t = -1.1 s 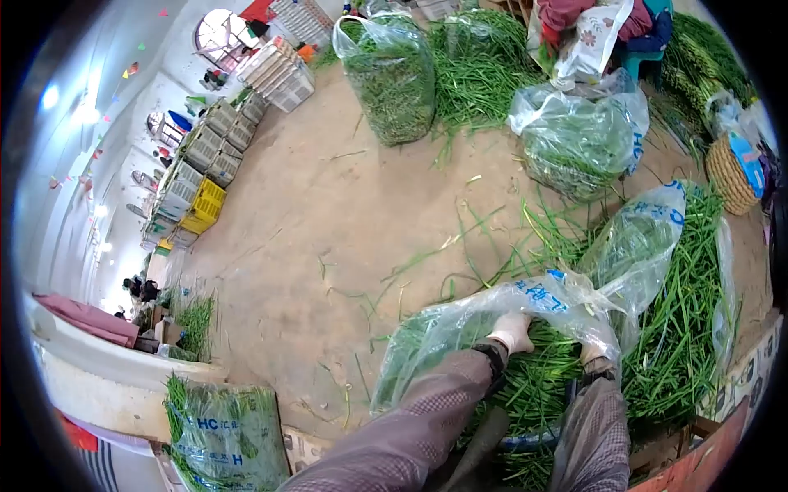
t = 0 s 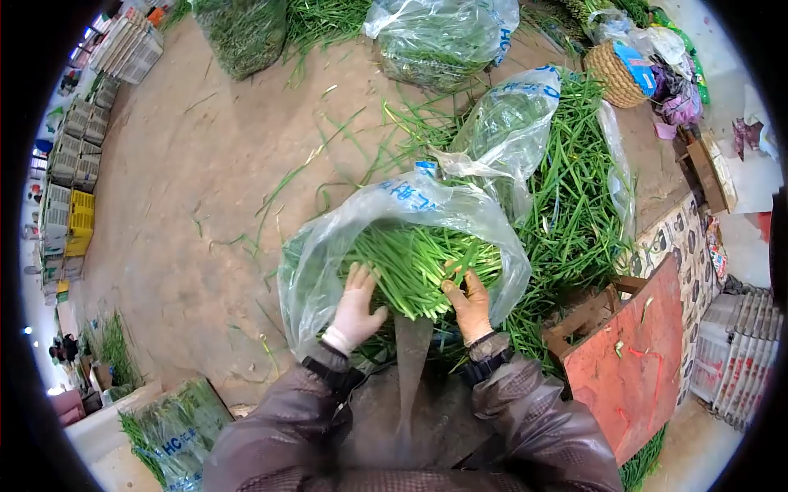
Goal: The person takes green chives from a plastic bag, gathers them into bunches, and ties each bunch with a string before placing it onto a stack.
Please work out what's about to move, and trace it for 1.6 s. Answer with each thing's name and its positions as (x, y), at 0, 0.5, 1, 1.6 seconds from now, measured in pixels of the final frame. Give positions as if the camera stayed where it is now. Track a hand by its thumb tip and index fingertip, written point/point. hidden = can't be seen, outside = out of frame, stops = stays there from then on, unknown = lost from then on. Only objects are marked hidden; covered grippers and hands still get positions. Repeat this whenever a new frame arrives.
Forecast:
bunch of green chives: (410, 271) (436, 272) (436, 289) (421, 298)
left hand: (380, 308)/(377, 271) (412, 289)/(439, 236) (408, 308)/(422, 280) (403, 312)/(420, 282)
right hand: (444, 285)/(448, 268) (439, 297)/(444, 279) (501, 261)/(493, 249) (409, 310)/(415, 288)

